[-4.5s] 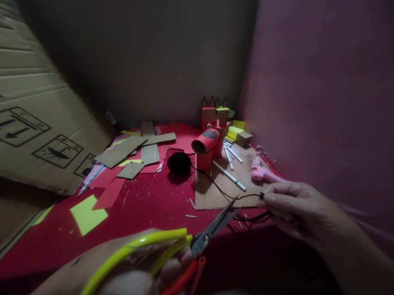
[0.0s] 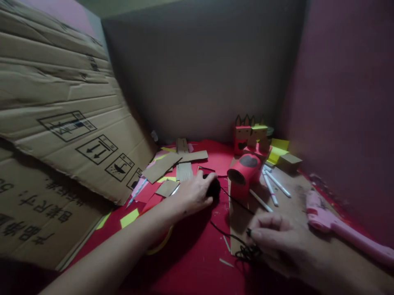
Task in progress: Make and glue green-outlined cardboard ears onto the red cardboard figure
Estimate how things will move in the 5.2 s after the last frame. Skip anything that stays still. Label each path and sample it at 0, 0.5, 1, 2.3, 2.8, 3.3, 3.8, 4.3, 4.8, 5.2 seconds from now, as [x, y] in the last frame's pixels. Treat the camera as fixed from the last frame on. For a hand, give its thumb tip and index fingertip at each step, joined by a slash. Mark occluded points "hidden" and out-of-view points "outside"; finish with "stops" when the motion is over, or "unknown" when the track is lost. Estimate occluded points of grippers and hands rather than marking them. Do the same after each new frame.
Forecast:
black yarn ball: [212, 188] [161, 129] [163, 142] stops
bundle of black yarn strands: [247, 250] [256, 246] [266, 241] [271, 248] [259, 251] [247, 237] [254, 239] [251, 246] stops
left hand: [211, 196]/[215, 176] [167, 129]/[163, 125] [203, 194]/[204, 195] [280, 238]/[272, 238] [271, 241]/[267, 246] [258, 224]/[248, 222] [266, 227]/[258, 228] [262, 230]/[252, 229] [265, 235]/[252, 233] [268, 235]/[257, 237]

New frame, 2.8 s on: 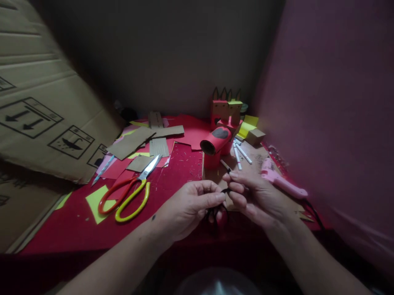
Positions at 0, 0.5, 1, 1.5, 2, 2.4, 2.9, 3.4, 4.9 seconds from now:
bundle of black yarn strands: [219, 203] [211, 195] [216, 196] [213, 201] [212, 200] [214, 200] [213, 203] [215, 202] [229, 201]
left hand: [228, 195]/[224, 199] [221, 185]/[213, 185] [226, 187]/[220, 188] [223, 190]/[216, 190] [225, 192]/[216, 193] [227, 192]/[219, 195] [216, 194]/[223, 200] [210, 195]/[218, 193] [219, 217]/[221, 217]
right hand: [229, 175]/[225, 179] [252, 180]/[253, 171] [228, 197]/[225, 193] [224, 204]/[220, 192] [222, 202]/[215, 202] [224, 201]/[221, 203] [221, 197]/[222, 197] [224, 193]/[225, 193] [238, 189]/[240, 186]

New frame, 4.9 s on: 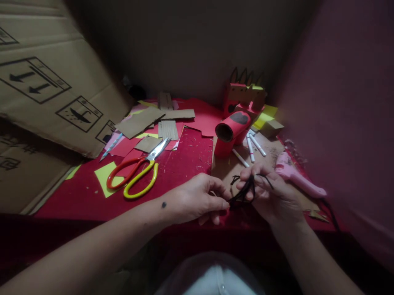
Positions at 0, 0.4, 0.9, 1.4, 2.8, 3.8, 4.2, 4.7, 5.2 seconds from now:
bundle of black yarn strands: [244, 190] [241, 190] [245, 185] [238, 173] [232, 171] [234, 175] [233, 175] [232, 174] [232, 172]
left hand: [231, 205]/[232, 205] [220, 184]/[222, 188] [222, 166]/[225, 172] [229, 150]/[232, 151] [223, 143]/[219, 146] [231, 148]/[224, 146] [226, 159]/[225, 163] [226, 160]/[227, 162] [226, 163]/[226, 163]
right hand: [257, 178]/[258, 176] [257, 178]/[259, 176] [256, 178]/[257, 175] [239, 160]/[243, 159] [232, 153]/[233, 149] [230, 155]/[233, 157] [231, 155]/[234, 155] [231, 161]/[238, 158] [232, 159]/[235, 157]

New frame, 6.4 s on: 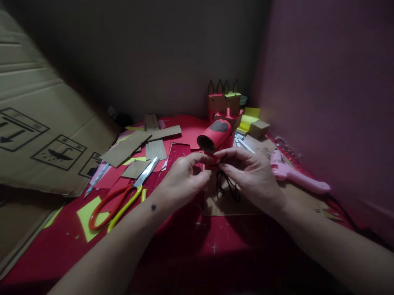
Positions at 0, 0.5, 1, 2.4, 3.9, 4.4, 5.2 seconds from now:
bundle of black yarn strands: [225, 180] [224, 176] [224, 174] [223, 173] [222, 180] [213, 172] [212, 181]
left hand: [212, 173]/[216, 167] [211, 171]/[212, 178] [206, 176]/[201, 183] [206, 159]/[200, 167] [211, 170]/[218, 172] [196, 158]/[200, 160] [201, 165]/[205, 164]
right hand: [220, 166]/[215, 158] [220, 159]/[222, 158] [223, 155]/[227, 158] [227, 153]/[231, 160] [212, 182]/[214, 187] [217, 183]/[212, 194] [226, 164]/[224, 160]

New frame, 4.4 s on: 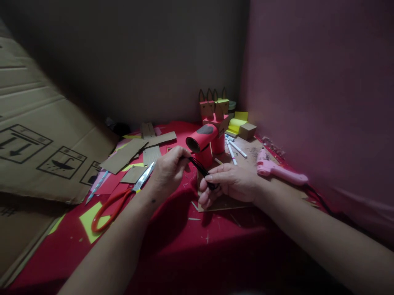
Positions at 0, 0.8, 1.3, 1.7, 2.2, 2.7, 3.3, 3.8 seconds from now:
bundle of black yarn strands: [203, 171] [202, 179] [200, 189] [203, 189] [197, 180] [190, 189] [191, 186] [194, 181]
left hand: [188, 160]/[192, 161] [192, 166]/[195, 165] [197, 171]/[193, 163] [197, 174]/[199, 162] [188, 164]/[194, 164] [200, 187]/[200, 196] [200, 178]/[203, 192] [200, 177]/[201, 190]
right hand: [205, 180]/[202, 190] [214, 163]/[211, 160] [201, 178]/[185, 167] [203, 174]/[188, 173] [209, 166]/[205, 174] [208, 180]/[210, 186] [202, 179]/[202, 183] [202, 180]/[206, 179]

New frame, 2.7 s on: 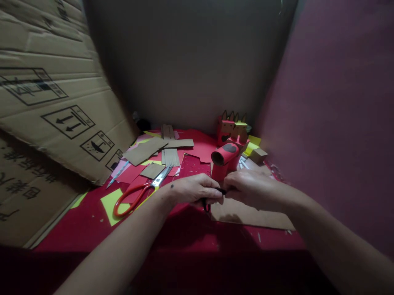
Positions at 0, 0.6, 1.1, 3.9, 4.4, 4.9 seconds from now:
red and yellow handled scissors: [146, 190] [146, 190] [146, 190] hidden hidden [153, 269]
bundle of black yarn strands: [213, 196] [214, 193] [217, 190] [203, 174] [198, 184] [168, 208]
left hand: [226, 197]/[222, 205] [225, 188]/[224, 201] [224, 188]/[221, 199] unknown
right hand: [229, 192]/[230, 197] [225, 189]/[224, 193] [225, 191]/[227, 191] [216, 175]/[215, 178] [210, 183]/[206, 184] [183, 205]/[182, 209]

